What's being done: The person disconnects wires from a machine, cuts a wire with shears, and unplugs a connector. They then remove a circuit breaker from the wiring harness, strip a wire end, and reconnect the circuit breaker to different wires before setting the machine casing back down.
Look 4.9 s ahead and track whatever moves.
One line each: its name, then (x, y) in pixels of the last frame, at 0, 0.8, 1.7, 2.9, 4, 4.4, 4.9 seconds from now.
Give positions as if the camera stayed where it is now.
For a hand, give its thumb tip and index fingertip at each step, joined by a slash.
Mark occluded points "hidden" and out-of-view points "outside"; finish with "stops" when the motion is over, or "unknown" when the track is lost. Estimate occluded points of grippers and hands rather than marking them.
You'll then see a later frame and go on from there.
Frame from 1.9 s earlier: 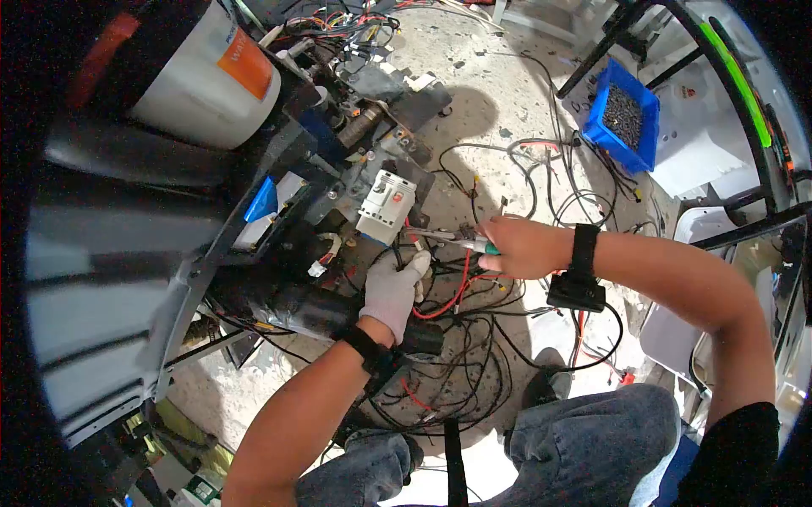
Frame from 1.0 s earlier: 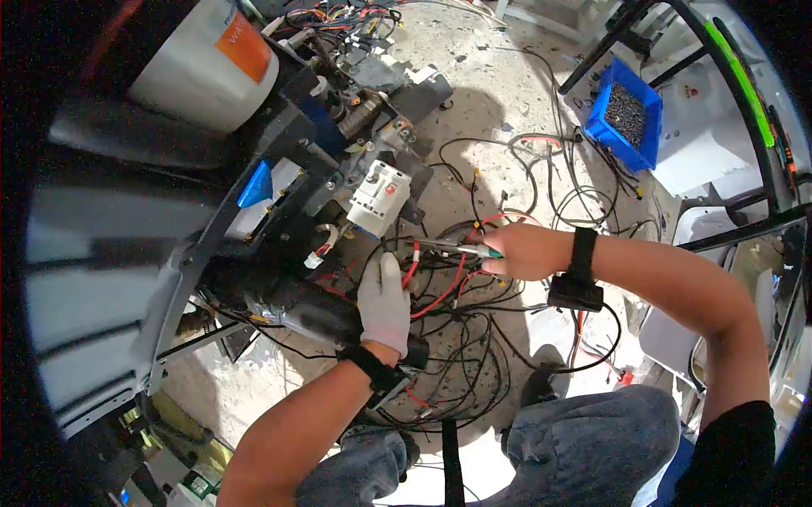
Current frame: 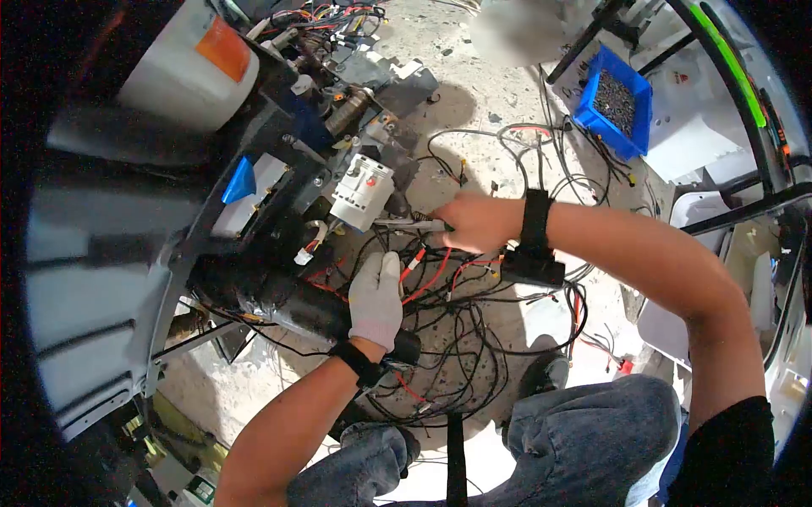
green-handled metal shears: (421, 226) (422, 221) (511, 259) (540, 154) (530, 159) (527, 155) (518, 148)
red wire: (434, 279) (453, 293) (495, 203) (546, 299) (542, 303) (541, 303) (536, 300)
left hand: (391, 254)/(395, 275) (384, 253)/(403, 266) (477, 277)/(466, 289) (535, 200)/(514, 169) (502, 178)/(497, 174) (499, 178)/(501, 181) (485, 167)/(489, 161)
right hand: (442, 241)/(438, 222) (447, 238)/(458, 220) (539, 268)/(541, 260) (561, 200)/(534, 197) (552, 194)/(544, 190) (554, 187)/(545, 187) (542, 179)/(540, 191)

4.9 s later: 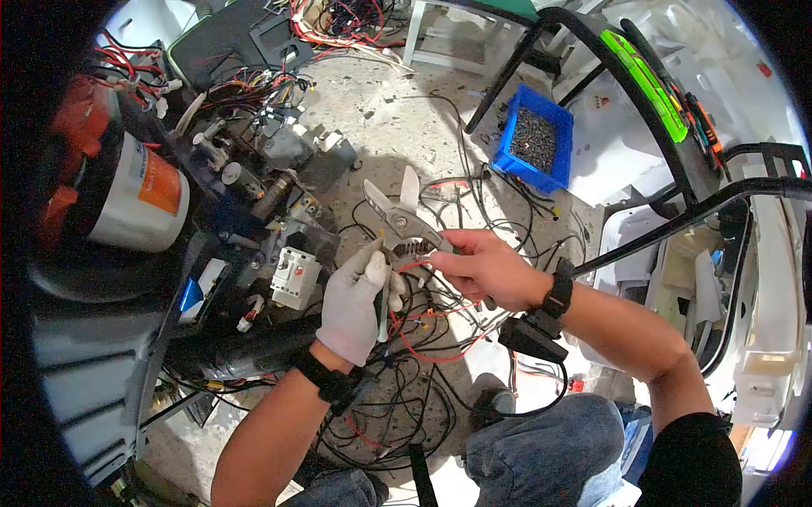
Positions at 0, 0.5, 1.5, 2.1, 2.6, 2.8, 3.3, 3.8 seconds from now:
green-handled metal shears: (411, 231) (410, 233) (397, 231) (408, 236) (396, 290) (378, 251) (396, 237) (398, 247)
left hand: (381, 254)/(391, 242) (385, 258)/(390, 239) (375, 255)/(388, 240) (388, 262)/(394, 244) (369, 246)/(397, 242) (363, 231)/(392, 224) (373, 233)/(402, 241) (396, 263)/(399, 273)
right hand: (432, 257)/(433, 267) (437, 259)/(445, 271) (417, 254)/(412, 267) (427, 259)/(420, 270) (394, 317)/(381, 259) (428, 263)/(431, 233) (445, 260)/(443, 265) (449, 266)/(448, 259)

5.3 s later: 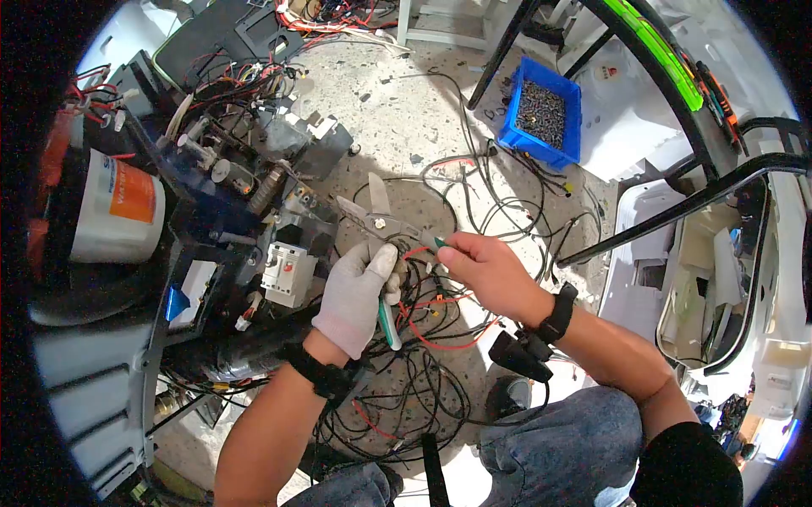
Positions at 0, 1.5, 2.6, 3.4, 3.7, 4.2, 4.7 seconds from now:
green-handled metal shears: (391, 231) (384, 224) (732, 293) hidden hidden hidden hidden
red wire: (447, 347) hidden (485, 259) (458, 247) (432, 248) stops
thick black hose: (247, 351) (247, 351) (247, 351) (247, 351) (263, 336) (230, 361) (244, 375)
left hand: (394, 247)/(398, 259) (364, 237)/(387, 215) (432, 276)/(449, 260) (461, 308)/(471, 298) (447, 354)/(444, 325) (337, 354)/(332, 310) (348, 392)/(331, 385)
right hand: (442, 253)/(449, 263) (402, 312)/(436, 218) (720, 326)/(744, 268) (736, 172)/(726, 163) (747, 236)/(744, 229) (542, 274)/(541, 263) (337, 329)/(330, 314)

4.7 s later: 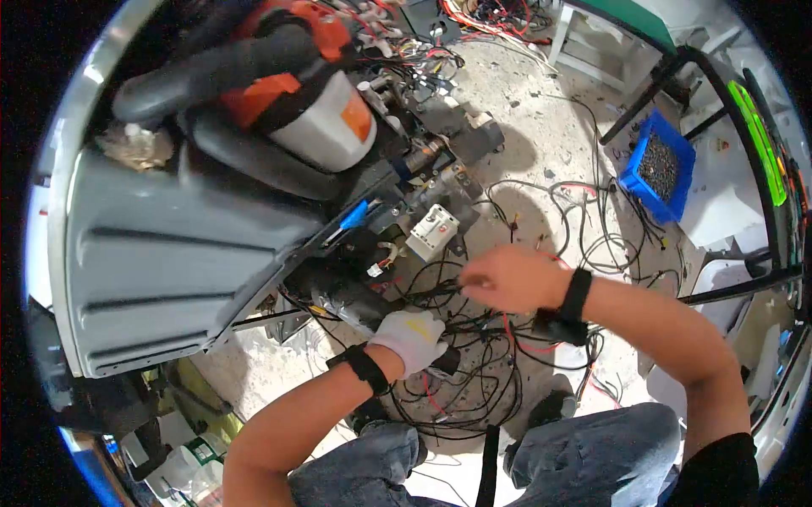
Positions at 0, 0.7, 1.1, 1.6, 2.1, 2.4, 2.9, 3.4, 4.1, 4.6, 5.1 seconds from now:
white circuit breaker: (433, 232) (433, 232) (433, 232) (433, 232) (485, 199) (490, 168) (481, 154) (441, 226) (500, 186) (485, 220) (412, 215)
thick black hose: (355, 304) (350, 310) (352, 305) (357, 304) (355, 304) (357, 304) (339, 298) (418, 308) (403, 283) stops
black cable: hidden hidden hidden hidden (466, 232) (466, 232) (466, 232) (466, 232) (555, 205) (527, 291) (499, 292)
left hand: (443, 350)/(428, 339) (417, 361)/(407, 360) (431, 358)/(421, 346) (435, 342)/(426, 338) (439, 341)/(430, 332) (440, 339)/(432, 331) (427, 275)/(411, 260) (514, 341)/(502, 339) (523, 343)/(524, 313) (492, 246)/(499, 244) (439, 220)/(451, 238)
right hand: (471, 289)/(466, 276) (385, 295)/(391, 278) (384, 273)/(389, 254) (423, 278)/(416, 249) (494, 216)/(469, 177) (504, 190)/(485, 146) (496, 183)/(495, 135) (529, 218)/(534, 227) (590, 219)/(590, 235) (558, 317)/(567, 315) (550, 322)/(556, 321)

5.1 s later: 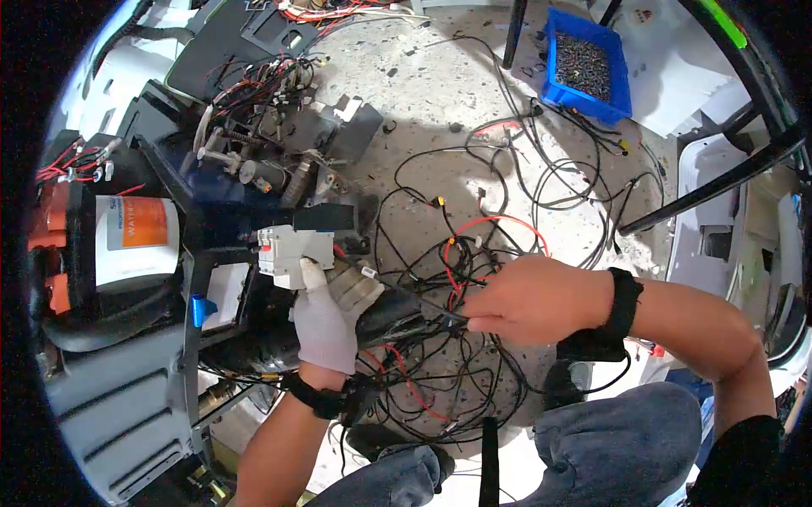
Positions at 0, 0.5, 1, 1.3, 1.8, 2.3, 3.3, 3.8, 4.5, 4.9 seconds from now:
green-handled metal shears: hidden hidden hidden hidden hidden (715, 338) (401, 271) (403, 265) (417, 280) (520, 214)
white circuit breaker: (294, 256) (294, 255) (316, 257) (325, 259) stops
black cable: (419, 300) (420, 304) hidden hidden hidden (396, 315) (382, 280) (379, 280) (399, 299) hidden
left hand: (301, 259)/(339, 264) (301, 261)/(340, 261) (342, 267)/(350, 271) (356, 265)/(360, 268) (363, 272)/(367, 271) (377, 276)/(382, 277) (381, 281)/(386, 280) (381, 282)/(388, 286) (404, 302)/(400, 297) (417, 325)/(394, 282)
right hand: (477, 326)/(491, 318) (479, 330)/(492, 320) (729, 240)/(721, 231) unknown

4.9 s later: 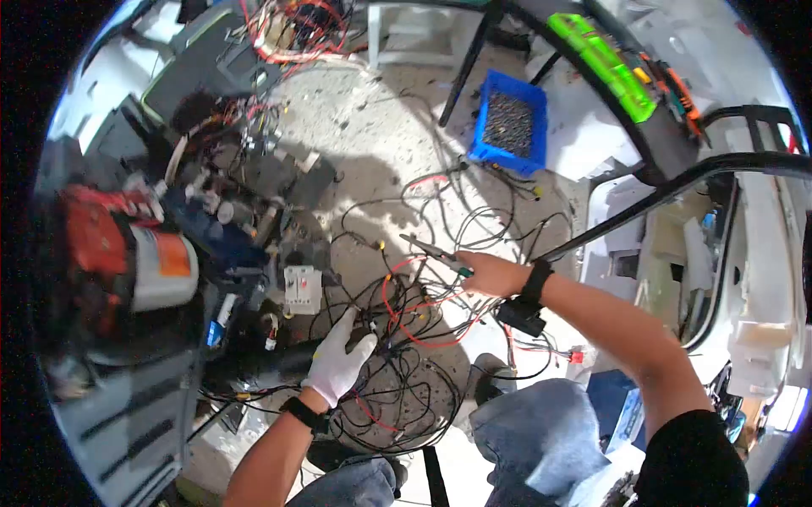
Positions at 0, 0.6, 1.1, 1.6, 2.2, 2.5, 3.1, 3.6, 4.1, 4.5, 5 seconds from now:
green-handled metal shears: (444, 259) (591, 311) (727, 201) (698, 130) (692, 134) (692, 134) hidden hidden hidden hidden hidden
left hand: (373, 341)/(351, 310) (319, 445)/(320, 419) outside outside outside outside unknown
right hand: (464, 284)/(461, 259) (583, 365)/(574, 313) (696, 218)/(707, 201) (666, 159)/(691, 149) (669, 299)/(678, 281) (620, 433)/(619, 416) outside outside (445, 504)/(443, 482) (281, 429)/(280, 393) (278, 424)/(282, 408)

